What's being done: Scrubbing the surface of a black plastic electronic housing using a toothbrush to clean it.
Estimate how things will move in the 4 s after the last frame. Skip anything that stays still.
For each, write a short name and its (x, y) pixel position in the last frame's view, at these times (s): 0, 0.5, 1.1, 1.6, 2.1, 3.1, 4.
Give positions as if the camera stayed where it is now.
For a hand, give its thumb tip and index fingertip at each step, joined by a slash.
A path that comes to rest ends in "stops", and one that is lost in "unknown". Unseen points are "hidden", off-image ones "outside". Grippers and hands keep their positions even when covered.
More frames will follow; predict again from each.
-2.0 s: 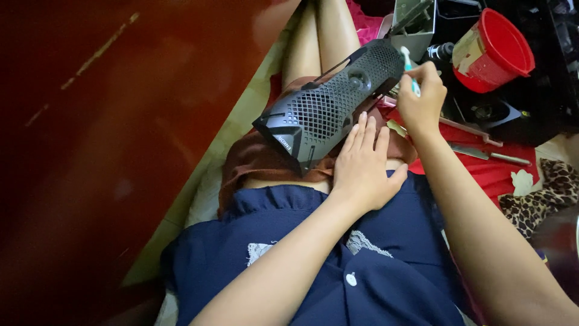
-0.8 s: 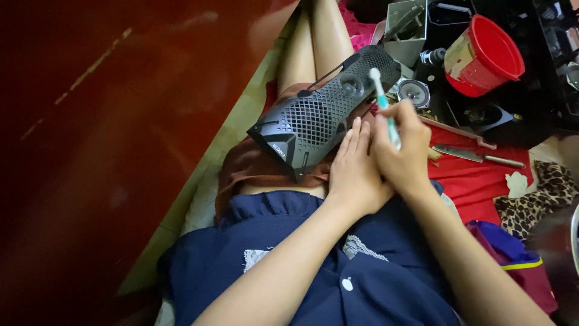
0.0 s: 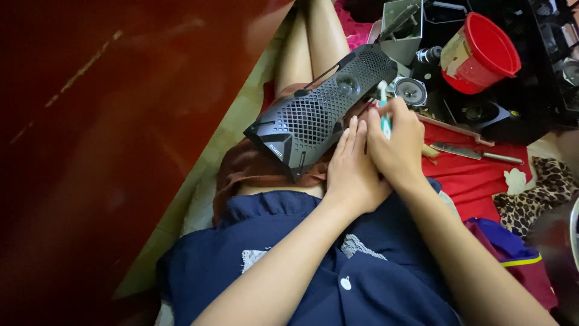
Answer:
white and teal toothbrush: (385, 110) (359, 93) (370, 85) (375, 87) (382, 98) (375, 110) (378, 109)
left hand: (390, 176)/(372, 129) (389, 173)/(374, 144) (387, 177)/(370, 130) stops
right hand: (372, 111)/(378, 113) (325, 118)/(345, 108) (376, 111)/(374, 93) (382, 117)/(381, 98) (389, 122)/(393, 109) stops

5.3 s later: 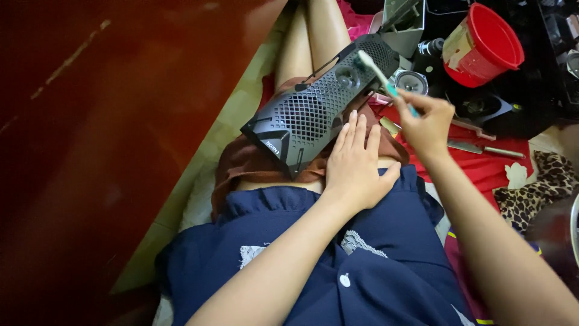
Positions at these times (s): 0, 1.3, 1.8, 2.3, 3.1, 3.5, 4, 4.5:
white and teal toothbrush: (388, 86) (380, 58) (335, 94) (391, 61) (407, 100) (392, 121) (378, 110) (374, 125)
left hand: (396, 167)/(375, 126) (399, 168)/(376, 126) (399, 168)/(382, 127) (398, 171)/(379, 130) (414, 183)/(406, 185) (417, 181)/(414, 170) (418, 183)/(408, 173) (416, 182)/(406, 178)
right hand: (396, 99)/(396, 90) (394, 65)/(395, 58) (356, 103)/(355, 96) (405, 72)/(404, 64) (412, 121)/(414, 110) (404, 131)/(406, 118) (380, 116)/(383, 105) (378, 129)/(382, 122)

